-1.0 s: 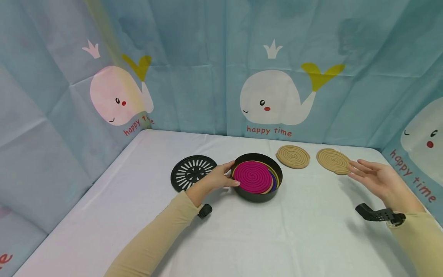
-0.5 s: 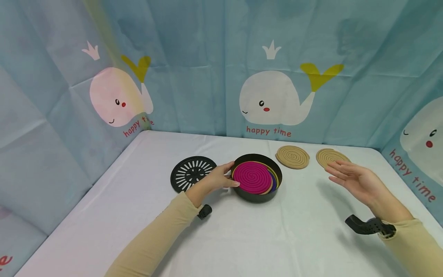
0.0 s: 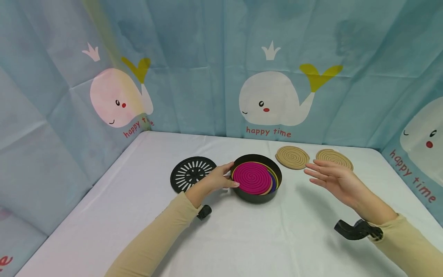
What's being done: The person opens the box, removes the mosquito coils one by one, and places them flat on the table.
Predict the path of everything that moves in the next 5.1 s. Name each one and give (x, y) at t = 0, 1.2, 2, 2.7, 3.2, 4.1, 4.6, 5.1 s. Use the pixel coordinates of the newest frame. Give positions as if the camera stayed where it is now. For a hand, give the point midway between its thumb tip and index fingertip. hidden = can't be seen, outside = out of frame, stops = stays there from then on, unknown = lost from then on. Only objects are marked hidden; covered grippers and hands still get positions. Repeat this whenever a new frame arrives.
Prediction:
magenta mosquito coil: (252, 178) (252, 178) (252, 178) (252, 176) (252, 175) (260, 171) (275, 169) (293, 165)
right hand: (315, 164) (275, 162) (266, 159) (268, 157) (259, 162) (270, 162) (284, 160) (301, 155)

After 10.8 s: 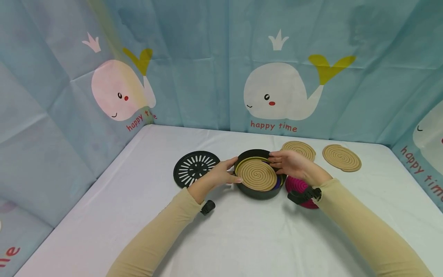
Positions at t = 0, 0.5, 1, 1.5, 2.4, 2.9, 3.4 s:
tan mosquito coil: (257, 175) (257, 175) (258, 175) (257, 172) (258, 171) (263, 170) (275, 167)
right hand: (268, 154) (267, 155) (267, 156) (269, 152) (262, 163) (269, 161) (283, 157)

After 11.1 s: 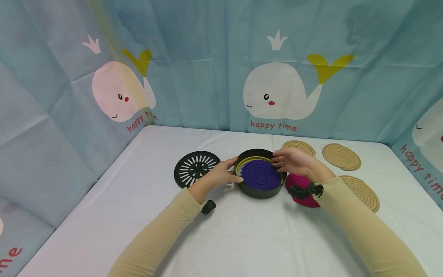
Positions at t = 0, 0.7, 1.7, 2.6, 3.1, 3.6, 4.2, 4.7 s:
right hand: (272, 153) (268, 153) (264, 152) (256, 160) (257, 159) (255, 155) (256, 160) (262, 152)

